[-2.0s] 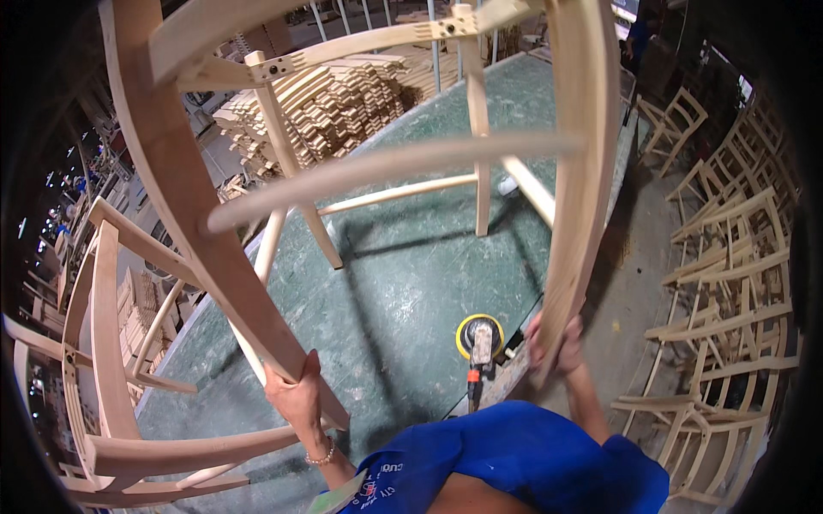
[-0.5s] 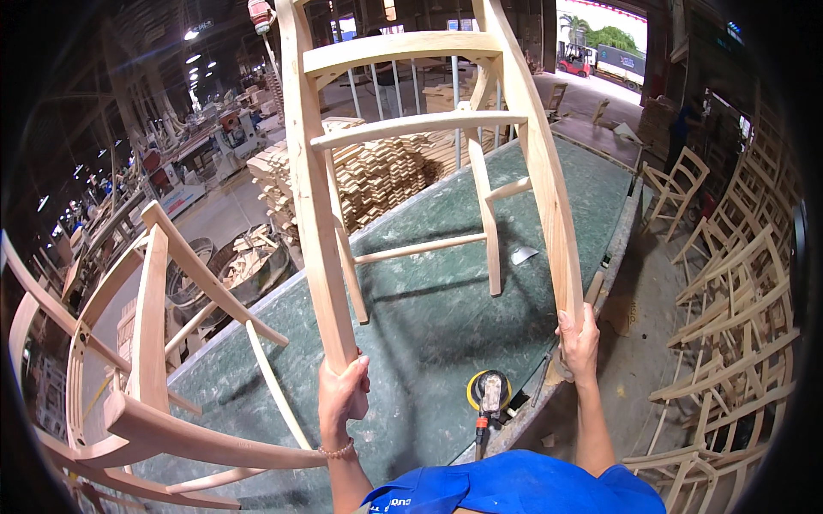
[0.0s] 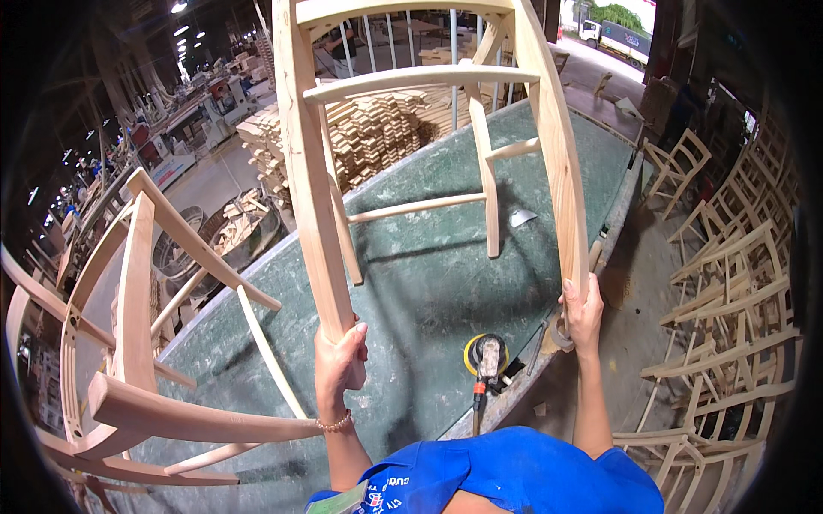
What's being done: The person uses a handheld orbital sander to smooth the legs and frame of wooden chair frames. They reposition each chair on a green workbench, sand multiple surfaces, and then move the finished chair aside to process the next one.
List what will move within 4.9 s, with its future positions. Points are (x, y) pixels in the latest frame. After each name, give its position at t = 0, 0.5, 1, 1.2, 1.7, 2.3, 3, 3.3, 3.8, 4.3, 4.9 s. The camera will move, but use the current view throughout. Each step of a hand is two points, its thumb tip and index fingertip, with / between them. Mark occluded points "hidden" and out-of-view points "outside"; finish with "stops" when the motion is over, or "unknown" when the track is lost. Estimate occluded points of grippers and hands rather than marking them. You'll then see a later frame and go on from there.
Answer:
wooden chair frame: (418, 80) (433, 211) (447, 224) (444, 221) (455, 196) (455, 177) (504, 145) (471, 156) (486, 126) (484, 115) (477, 133)
left hand: (364, 324)/(355, 323) (366, 331)/(355, 322) (365, 335)/(355, 325) (365, 336)/(356, 328) (514, 337)/(495, 331) (476, 319)/(471, 308) (408, 291)/(397, 284) (374, 331)/(362, 326) (373, 172)/(357, 181) (365, 153)/(350, 166) (370, 189)/(357, 197)
right hand: (569, 281)/(572, 282) (572, 287)/(574, 289) (570, 289)/(572, 289) (569, 288)/(572, 287) (591, 251)/(615, 235) (549, 305)/(563, 276) (615, 328)/(608, 315) (618, 279)/(596, 284) (590, 176)/(578, 190) (580, 166)/(572, 180) (589, 271)/(594, 271)

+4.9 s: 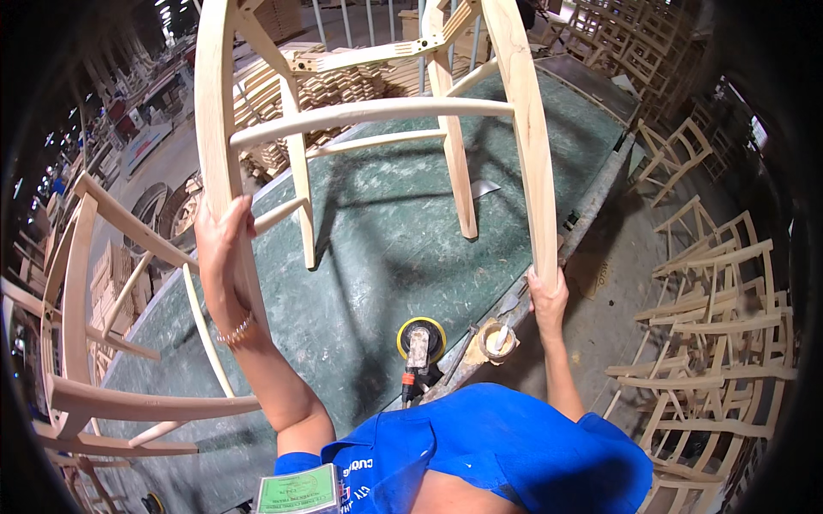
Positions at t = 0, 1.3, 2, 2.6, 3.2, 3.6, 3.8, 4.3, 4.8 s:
wooden chair frame: (379, 111) (457, 146) (493, 179) (378, 264) (359, 244) (341, 186) (347, 177) (342, 166) (338, 160)
orbital sander with yellow pad: (420, 343) (420, 343) (420, 343) (420, 343) (424, 333) (392, 318) (311, 235) (300, 182) (327, 147)
left hand: (246, 192)/(240, 198) (338, 341)/(328, 319) (285, 294)/(286, 279) (213, 288)/(196, 261) (210, 166)/(202, 157) (213, 164)/(204, 162) (213, 166)/(204, 170) stops
right hand: (530, 274)/(539, 273) (459, 451)/(468, 437) (503, 444)/(513, 440) (550, 344)/(541, 335) (416, 345)/(445, 308) (396, 316)/(402, 277) (322, 252)/(312, 216) (304, 209)/(287, 179) (332, 169)/(321, 136)

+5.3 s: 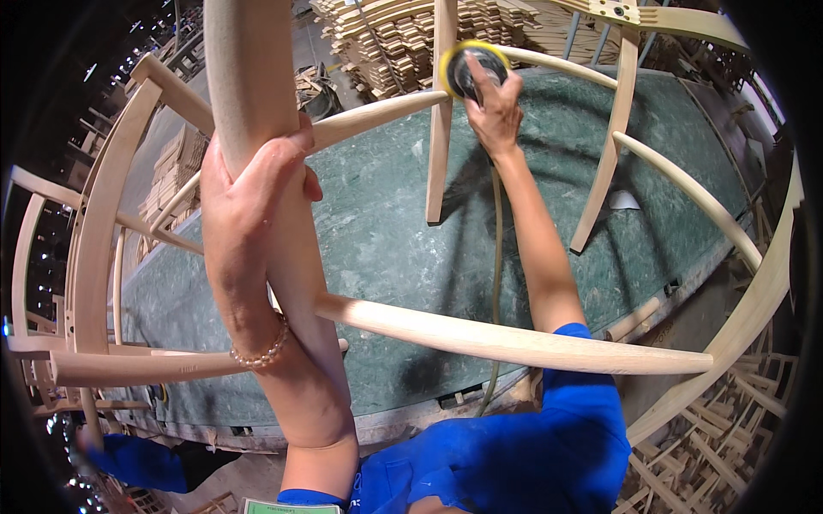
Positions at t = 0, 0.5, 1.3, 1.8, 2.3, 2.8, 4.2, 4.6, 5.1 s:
wooden chair frame: (514, 180) (512, 186) (516, 184) (522, 188) (518, 198) (529, 200) (541, 151) (547, 144) (544, 140)
orbital sander with yellow pad: (473, 72) (452, 58) (434, 134) (478, 128) (432, 131) (485, 113) (592, 140) (633, 105) (593, 113)
left hand: (306, 130)/(299, 125) (309, 127)/(301, 122) (311, 114)/(299, 109) (318, 105)/(303, 102) (322, 96)/(309, 95) (317, 100)/(304, 104) (294, 103)/(296, 100) (297, 115)/(294, 111) (297, 95)/(295, 93)
right hand: (468, 97)/(466, 56) (449, 85)/(440, 46) (435, 157)/(431, 118) (469, 145)/(482, 102) (429, 155)/(433, 114) (470, 130)/(489, 91) (564, 150)/(585, 117) (603, 102)/(634, 80) (569, 121)/(593, 90)

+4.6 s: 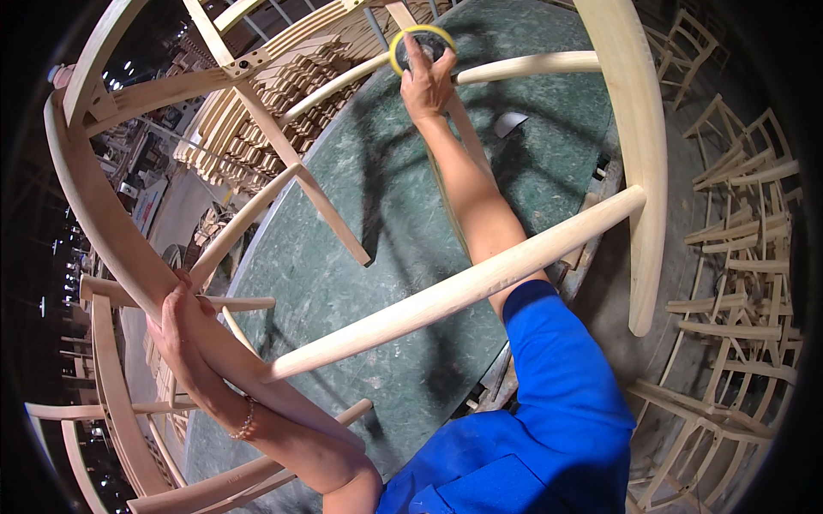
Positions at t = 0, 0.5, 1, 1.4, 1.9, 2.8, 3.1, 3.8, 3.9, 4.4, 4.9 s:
wooden chair frame: (347, 161) (343, 159) (345, 165) (361, 172) (396, 209) (452, 240) (445, 184) (382, 114) (370, 97) (356, 69) (353, 82)
orbital sander with yellow pad: (422, 53) (400, 88) (455, 120) (441, 183) (431, 325) stops
left hand: (175, 283)/(180, 276) (169, 271)/(173, 265) (170, 265)/(177, 261) (167, 251)/(175, 252) (160, 271)/(170, 250) (205, 325)/(195, 299) (275, 374)/(231, 344) (332, 289)/(332, 283) (343, 267)/(341, 266) (361, 259)/(370, 268) (362, 264)/(370, 271)
right hand: (406, 72)/(405, 33) (394, 109)/(383, 73) (444, 143)/(443, 109) (439, 198)/(458, 157) (436, 330)/(441, 297) (695, 281)/(721, 261) (651, 262)/(646, 250) (569, 183)/(559, 184) (549, 157)/(546, 163) (500, 205)/(495, 181) (481, 138)/(496, 119)

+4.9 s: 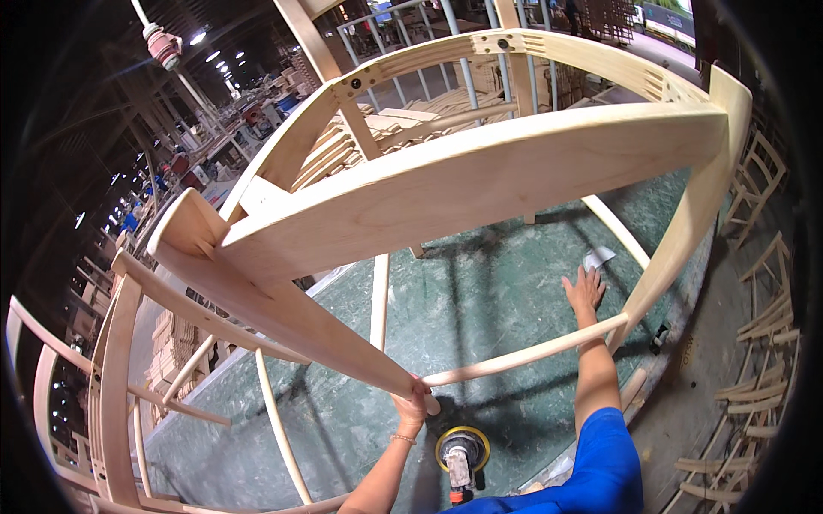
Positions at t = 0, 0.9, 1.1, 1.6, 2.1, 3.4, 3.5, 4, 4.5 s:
wooden chair frame: (463, 180) (477, 151) (469, 151) (543, 304) stops
orbital sander with yellow pad: (462, 454) (462, 454) (462, 454) (462, 454) (462, 454) outside stops
white piece of sandpaper: (597, 258) (528, 318) (493, 385) (437, 480) (433, 502) outside outside outside outside
left hand: (417, 377)/(420, 382) (441, 371)/(427, 364) (433, 372)/(419, 368) (434, 479)/(438, 463) (431, 494)/(444, 490) outside outside outside outside/(392, 511)
right hand: (565, 276)/(584, 260) (531, 317)/(535, 314) (511, 378)/(504, 374) (459, 479)/(452, 466) (455, 502)/(455, 488) (433, 512)/(431, 501) outside/(418, 505) outside/(417, 511) outside/(407, 500)

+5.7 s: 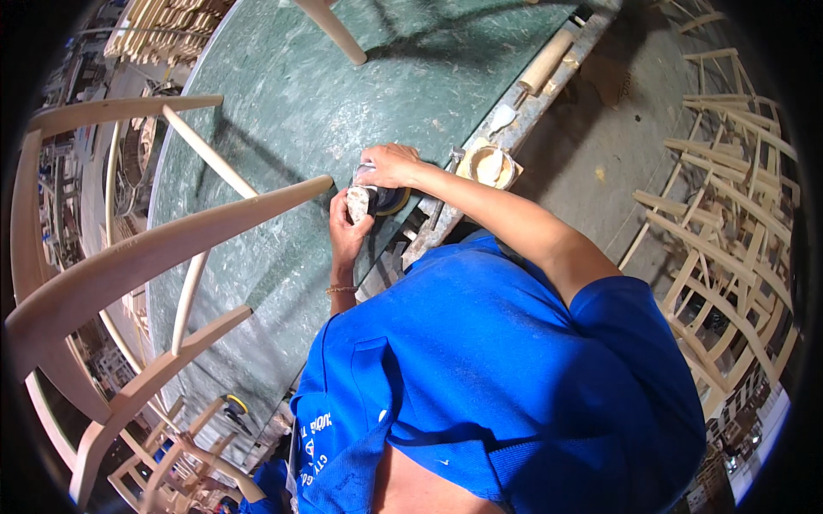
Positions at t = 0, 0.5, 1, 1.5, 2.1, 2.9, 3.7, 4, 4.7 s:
orbital sander with yellow pad: (377, 197) (376, 201) (379, 204) (357, 223) (351, 227) (359, 232) (364, 236) stops
white piece of sandpaper: (365, 167) (364, 163) (376, 184) (367, 211) (352, 215) hidden hidden hidden hidden
left hand: (369, 216)/(360, 196) (364, 225)/(355, 201) (378, 230)/(369, 212) (371, 261)/(349, 232) (366, 258)/(341, 229) (374, 257)/(349, 224) (376, 255)/(352, 221) stops
right hand: (362, 185)/(366, 168) (353, 175)/(365, 176) (374, 198)/(378, 181) (360, 224)/(356, 212) (353, 232)/(352, 208) (359, 232)/(352, 212) (372, 231)/(358, 212) stops

